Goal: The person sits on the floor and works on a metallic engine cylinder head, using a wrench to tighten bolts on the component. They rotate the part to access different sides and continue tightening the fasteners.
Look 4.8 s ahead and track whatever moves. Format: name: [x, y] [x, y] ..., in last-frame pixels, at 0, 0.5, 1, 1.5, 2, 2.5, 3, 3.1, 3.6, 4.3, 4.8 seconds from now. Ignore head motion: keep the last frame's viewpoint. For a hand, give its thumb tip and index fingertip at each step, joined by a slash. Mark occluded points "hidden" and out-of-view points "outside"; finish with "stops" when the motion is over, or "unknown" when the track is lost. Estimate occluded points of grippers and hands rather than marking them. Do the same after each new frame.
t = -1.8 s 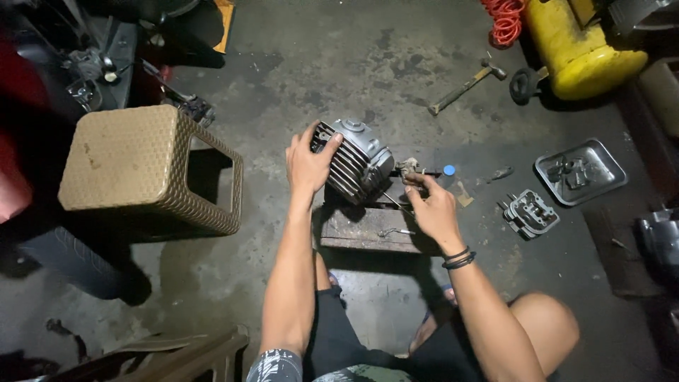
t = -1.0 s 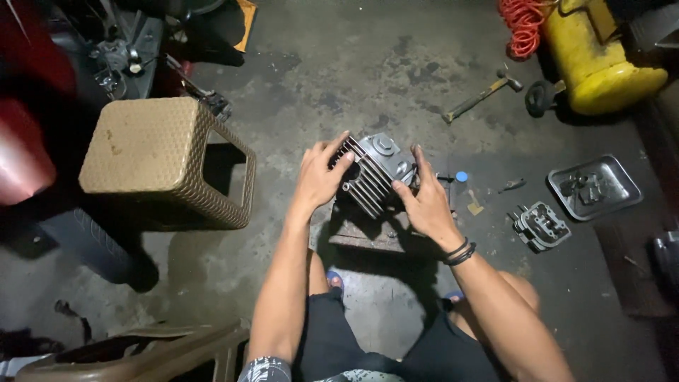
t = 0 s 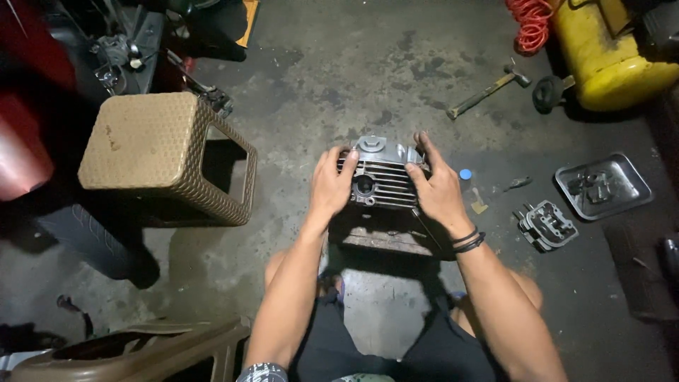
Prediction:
finned metal engine cylinder head: [380, 173] [380, 173] [384, 173] [385, 178] [373, 178] [367, 175] [378, 159] [381, 155] [385, 153] [393, 146] [392, 146]
left hand: [355, 155]/[350, 152] [359, 157]/[352, 152] [359, 157]/[353, 157] [365, 158]/[357, 162] [330, 145]/[324, 149] [381, 184]/[330, 166] [378, 147]/[335, 131] [379, 139]/[345, 119] [381, 138]/[353, 118] [345, 170]/[344, 174] [396, 211]/[404, 211]
right hand: [408, 167]/[422, 132] [423, 165]/[426, 139] [438, 159]/[432, 153] [420, 177]/[420, 159] [406, 183]/[417, 152] [398, 176]/[410, 151] [411, 162]/[427, 148] [407, 167]/[423, 154] [398, 142]/[429, 104] [416, 124]/[432, 103] [415, 126]/[431, 102]

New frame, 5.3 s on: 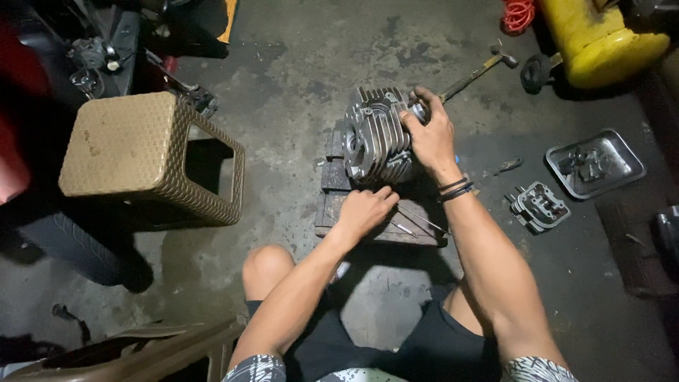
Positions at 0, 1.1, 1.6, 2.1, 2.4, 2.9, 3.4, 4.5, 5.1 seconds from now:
finned metal engine cylinder head: [381, 138] [380, 139] [376, 139] [371, 142] [368, 144] stops
long thin metal rod tool: [418, 216] [316, 203] [329, 147] [334, 160] hidden hidden hidden [363, 120] [364, 119]
left hand: [384, 200]/[390, 197] [302, 223]/[296, 220] [340, 177]/[339, 173] [332, 177]/[335, 162] [338, 178]/[337, 167] [341, 147]/[330, 127] [356, 153]/[327, 118] [354, 141]/[332, 115] [358, 139]/[335, 114]
right hand: [402, 115]/[418, 90] [402, 117]/[418, 93] [398, 118]/[413, 91] [389, 123]/[405, 91] [384, 125]/[402, 93] [368, 129]/[389, 95] [397, 120]/[399, 103] [376, 126]/[372, 119] [378, 124]/[376, 119]

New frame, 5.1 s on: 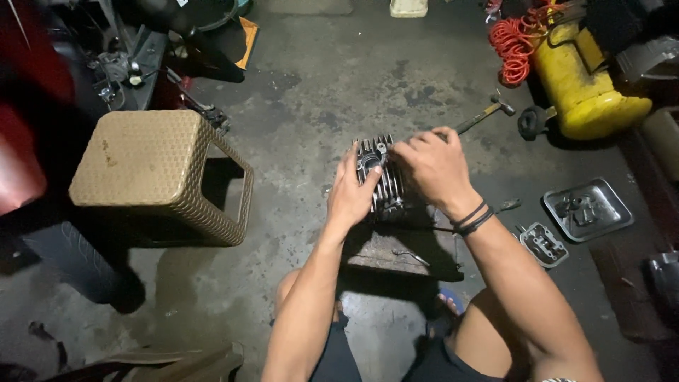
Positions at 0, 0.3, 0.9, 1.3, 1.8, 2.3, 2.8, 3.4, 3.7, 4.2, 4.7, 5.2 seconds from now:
long thin metal rod tool: [394, 151] [392, 153] [391, 156] [390, 159] [415, 162] [396, 157] [398, 169] [397, 169] [401, 195] [400, 200] stops
right hand: [399, 157]/[397, 152] [400, 155]/[399, 151] [398, 161]/[396, 158] [398, 164]/[396, 162] [418, 168]/[417, 162] [403, 163]/[400, 154] [399, 173]/[406, 171] [399, 174]/[404, 171] [405, 203]/[407, 198] [407, 208]/[407, 202] stops

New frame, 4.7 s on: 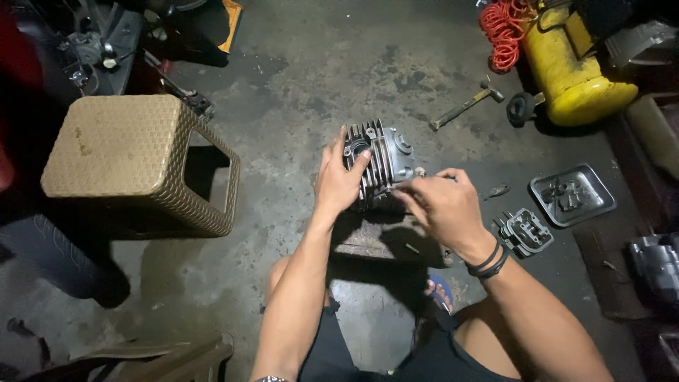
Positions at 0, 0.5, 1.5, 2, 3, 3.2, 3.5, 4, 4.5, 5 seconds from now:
long thin metal rod tool: [396, 188] [392, 188] [383, 140] [381, 138] [382, 149] [382, 150] [382, 149] [386, 150] [380, 194] [382, 191]
right hand: [401, 192]/[402, 190] [396, 195]/[400, 194] [387, 144]/[388, 140] [383, 143]/[387, 139] [383, 157]/[390, 152] [383, 156]/[388, 155] [384, 156]/[384, 151] [391, 154]/[392, 149] [383, 199]/[385, 192] [385, 193]/[386, 189]

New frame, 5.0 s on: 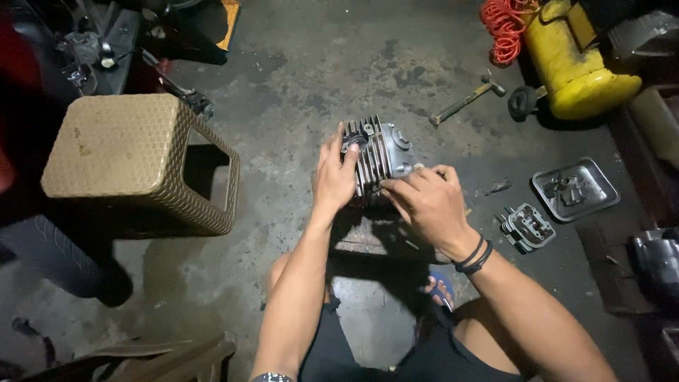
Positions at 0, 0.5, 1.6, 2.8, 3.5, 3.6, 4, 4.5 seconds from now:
long thin metal rod tool: [382, 187] [380, 154] [376, 161] [364, 153] stops
right hand: [385, 189]/[386, 185] [385, 158]/[383, 152] [378, 162]/[382, 160] [368, 157]/[372, 153] stops

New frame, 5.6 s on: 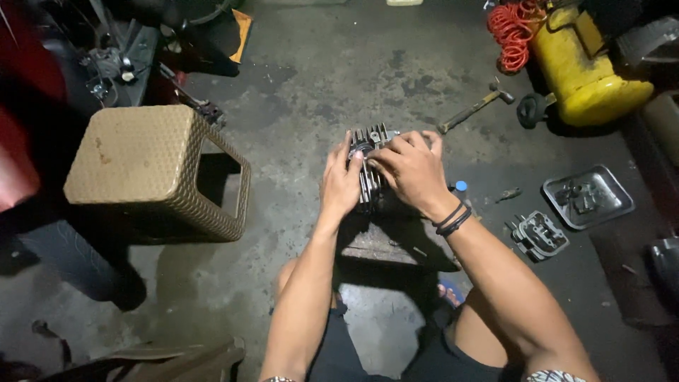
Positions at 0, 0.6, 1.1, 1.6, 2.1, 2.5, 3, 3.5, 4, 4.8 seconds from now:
long thin metal rod tool: [369, 156] [388, 151] [375, 156] stops
right hand: [373, 164]/[374, 157] [389, 154]/[389, 149] [377, 159]/[378, 154] [376, 158]/[376, 154] [376, 156]/[377, 154] [374, 160]/[375, 156] [376, 161]/[376, 157] [376, 162]/[380, 158] [380, 159]/[378, 155] [374, 163]/[376, 160]

